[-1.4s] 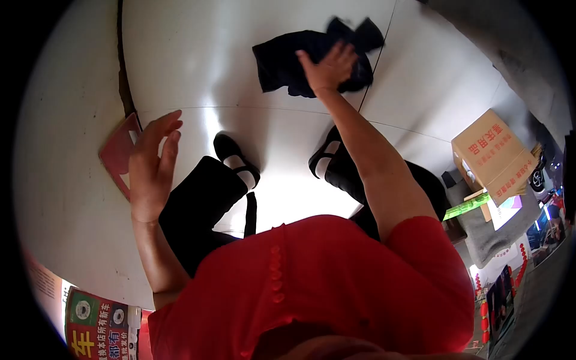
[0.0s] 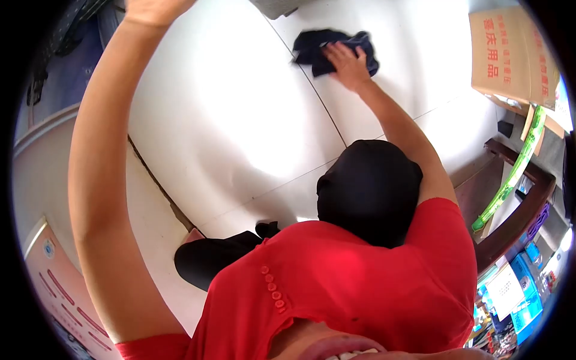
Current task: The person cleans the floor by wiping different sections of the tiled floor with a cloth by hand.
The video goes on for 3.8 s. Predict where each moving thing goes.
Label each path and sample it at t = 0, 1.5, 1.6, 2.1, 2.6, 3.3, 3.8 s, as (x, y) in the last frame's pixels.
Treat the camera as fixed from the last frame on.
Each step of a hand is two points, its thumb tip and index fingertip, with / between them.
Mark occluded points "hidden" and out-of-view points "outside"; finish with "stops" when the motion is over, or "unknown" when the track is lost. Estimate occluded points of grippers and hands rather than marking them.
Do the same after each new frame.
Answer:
dark navy cloth: hidden (397, 141) (381, 131) (429, 148) (433, 144) (425, 141) (373, 115)

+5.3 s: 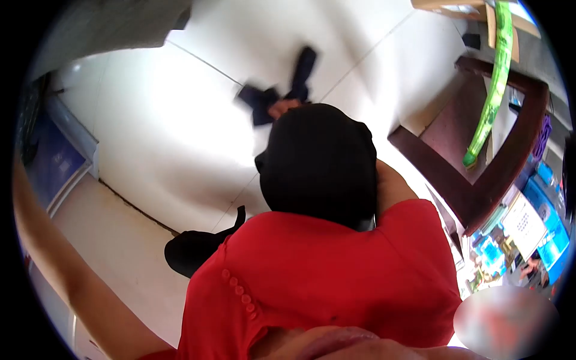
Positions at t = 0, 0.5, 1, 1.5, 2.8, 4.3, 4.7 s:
dark navy cloth: (279, 92) outside outside (213, 18) outside hidden (197, 85)
right hand: (276, 120)/(268, 112) outside outside (211, 45)/(201, 37) outside unknown

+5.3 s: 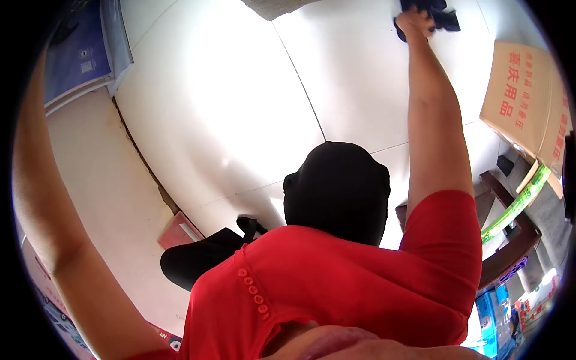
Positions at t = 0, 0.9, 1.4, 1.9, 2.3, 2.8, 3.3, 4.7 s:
dark navy cloth: (427, 16) (339, 43) (427, 50) (242, 160) (418, 73) (357, 76) (291, 108) (220, 98)
right hand: (406, 15)/(415, 7) (355, 43)/(345, 15) (421, 57)/(436, 47) (255, 156)/(243, 155) (424, 84)/(434, 66) (348, 105)/(341, 90) (307, 101)/(300, 84) (216, 83)/(207, 69)

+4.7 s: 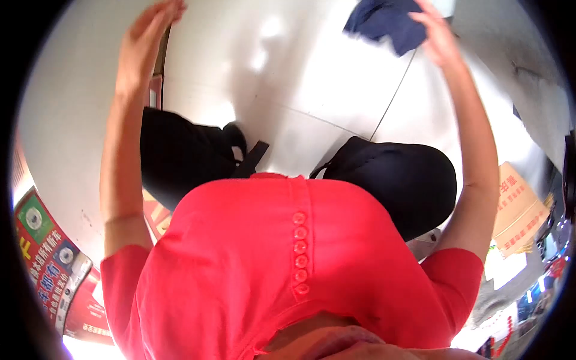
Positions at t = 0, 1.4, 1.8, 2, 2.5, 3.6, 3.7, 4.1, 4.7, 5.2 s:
dark navy cloth: (387, 22) (423, 104) (339, 26) (255, 32) (289, 41) (461, 52) (464, 42) outside hidden outside
left hand: (170, 12)/(176, 7) outside outside outside outside (131, 41)/(117, 32) (117, 44)/(98, 34) unknown
right hand: (411, 17)/(404, 0) (426, 107)/(434, 100) (320, 42)/(324, 28) (248, 64)/(242, 51) (292, 32)/(284, 23) (434, 52)/(468, 59) (437, 42)/(468, 49) outside unknown

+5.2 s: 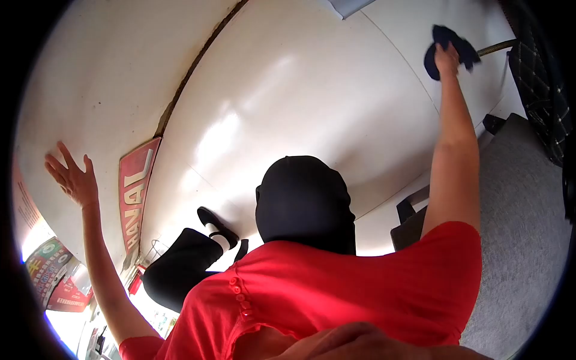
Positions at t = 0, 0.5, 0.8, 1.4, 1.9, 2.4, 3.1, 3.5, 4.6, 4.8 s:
dark navy cloth: (450, 50) (254, 91) (319, 65) (389, 64) (273, 115) (400, 150) (381, 101) (375, 143) (387, 117) (391, 115)
left hand: (81, 152)/(61, 140) (80, 150)/(60, 140) (77, 153)/(62, 142) (80, 148)/(61, 140) (93, 163)/(72, 156) (145, 167)/(133, 156) (149, 171)/(140, 158) (156, 167)/(147, 152) stops
right hand: (442, 49)/(455, 48) (267, 104)/(258, 98) (314, 69)/(313, 51) (386, 70)/(385, 57) (295, 110)/(290, 87) (384, 149)/(393, 136) (391, 116)/(401, 91) (356, 148)/(361, 143) (374, 126)/(378, 121) (382, 123)/(385, 119)

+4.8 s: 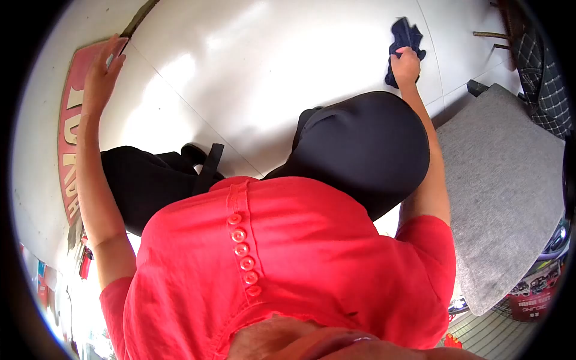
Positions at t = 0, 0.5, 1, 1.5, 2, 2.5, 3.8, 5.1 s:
dark navy cloth: (405, 49) (401, 47) (376, 3) (372, 8) (311, 4) (241, 24) (157, 104) (327, 51)
left hand: (119, 56)/(116, 35) (117, 55)/(113, 35) (116, 59)/(111, 40) (108, 66)/(103, 48) (90, 65)/(80, 42) (83, 63)/(74, 43) (123, 32)/(120, 10) (109, 32)/(110, 22)
right hand: (394, 54)/(398, 52) (382, 49)/(393, 43) (357, 8)/outside (360, 8)/outside outside (231, 39)/(231, 24) (166, 111)/(156, 101) (345, 53)/(347, 41)

